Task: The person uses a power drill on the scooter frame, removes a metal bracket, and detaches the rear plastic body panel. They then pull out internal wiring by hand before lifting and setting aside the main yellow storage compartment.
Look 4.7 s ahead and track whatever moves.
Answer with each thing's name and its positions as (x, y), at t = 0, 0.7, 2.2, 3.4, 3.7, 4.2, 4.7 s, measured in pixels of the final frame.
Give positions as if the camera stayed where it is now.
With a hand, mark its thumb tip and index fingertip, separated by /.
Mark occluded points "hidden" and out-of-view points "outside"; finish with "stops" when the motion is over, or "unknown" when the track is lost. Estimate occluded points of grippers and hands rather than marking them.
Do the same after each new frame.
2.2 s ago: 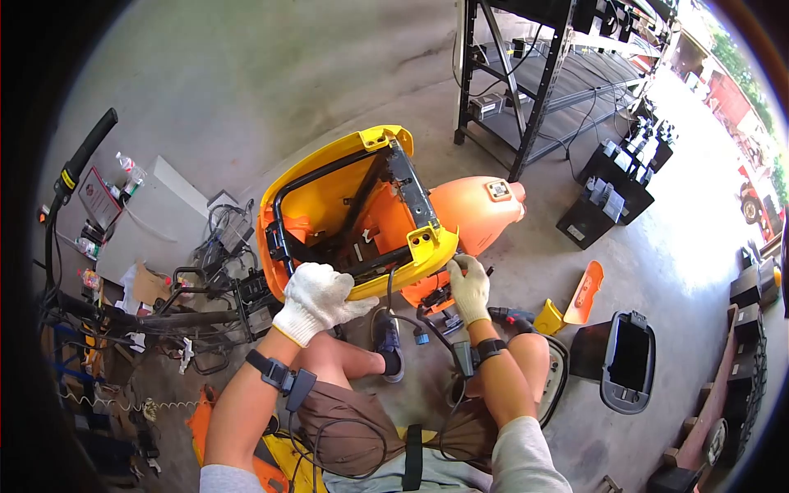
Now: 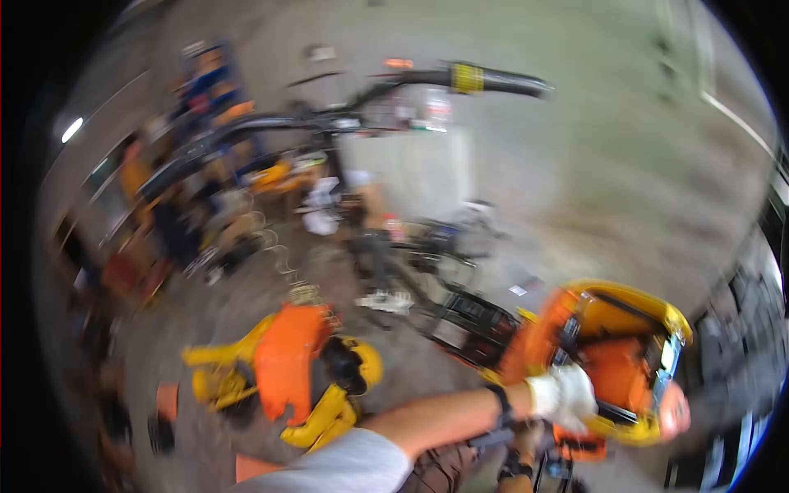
left hand: (579, 430)/(575, 408) (580, 433)/(569, 417) (561, 412)/(560, 406) (578, 426)/(567, 403) (575, 424)/(563, 399) (564, 417)/(557, 396) (565, 415)/(557, 394)
right hand: (511, 401)/(502, 402) (504, 365)/(493, 365) (525, 378)/(520, 372) (593, 425)/(599, 424) (592, 424)/(602, 420) (611, 421)/(602, 417) (612, 417)/(597, 415)

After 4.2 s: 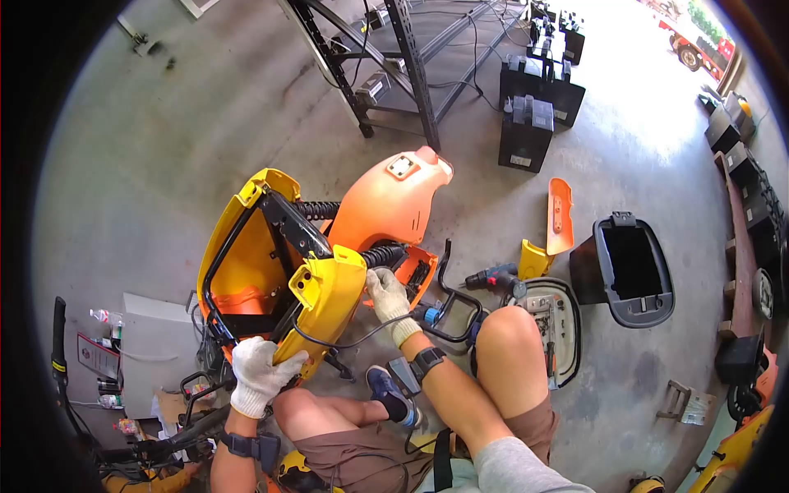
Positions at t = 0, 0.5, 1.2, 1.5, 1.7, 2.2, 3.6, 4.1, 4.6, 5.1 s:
yellow and orange scooter rear body: (279, 274) (277, 273) (275, 274) (272, 274) (272, 275) (275, 274) (252, 290) (242, 304) (252, 303) (260, 302)
left hand: (305, 358)/(273, 366) (304, 356)/(272, 365) (302, 356)/(273, 364) (302, 359)/(272, 366) (301, 356)/(271, 364) (300, 354)/(273, 362) (305, 371)/(277, 373) (297, 364)/(283, 364) (304, 354)/(295, 347) (301, 349)/(294, 345)
right hand: (367, 272)/(368, 276) (364, 270)/(363, 281) (370, 268)/(362, 278) (370, 268)/(363, 278) (370, 271)/(363, 279) (371, 272)/(360, 282) (362, 370)/(365, 371) (378, 288)/(373, 289) (487, 286)/(479, 273) (494, 297)/(491, 268)

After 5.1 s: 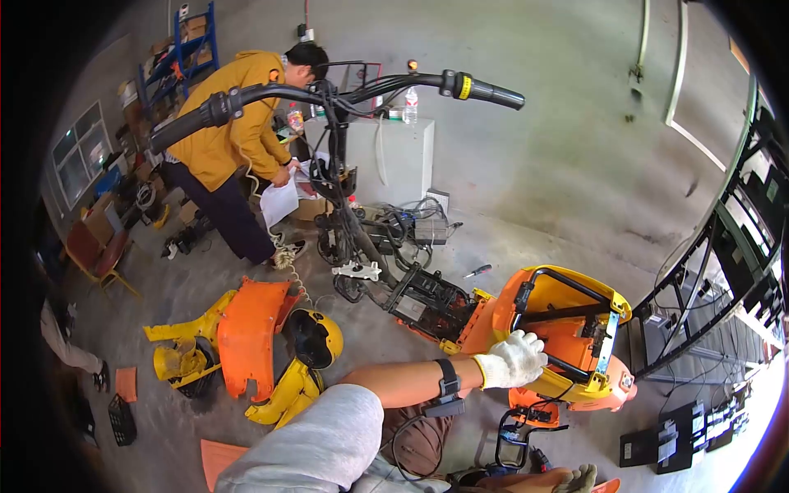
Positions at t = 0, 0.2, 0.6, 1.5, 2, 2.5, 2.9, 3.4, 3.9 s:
yellow and orange scooter rear body: (562, 335) (562, 332) (560, 332) (548, 327) (542, 325) (546, 323) (547, 324) (553, 323) (559, 332)

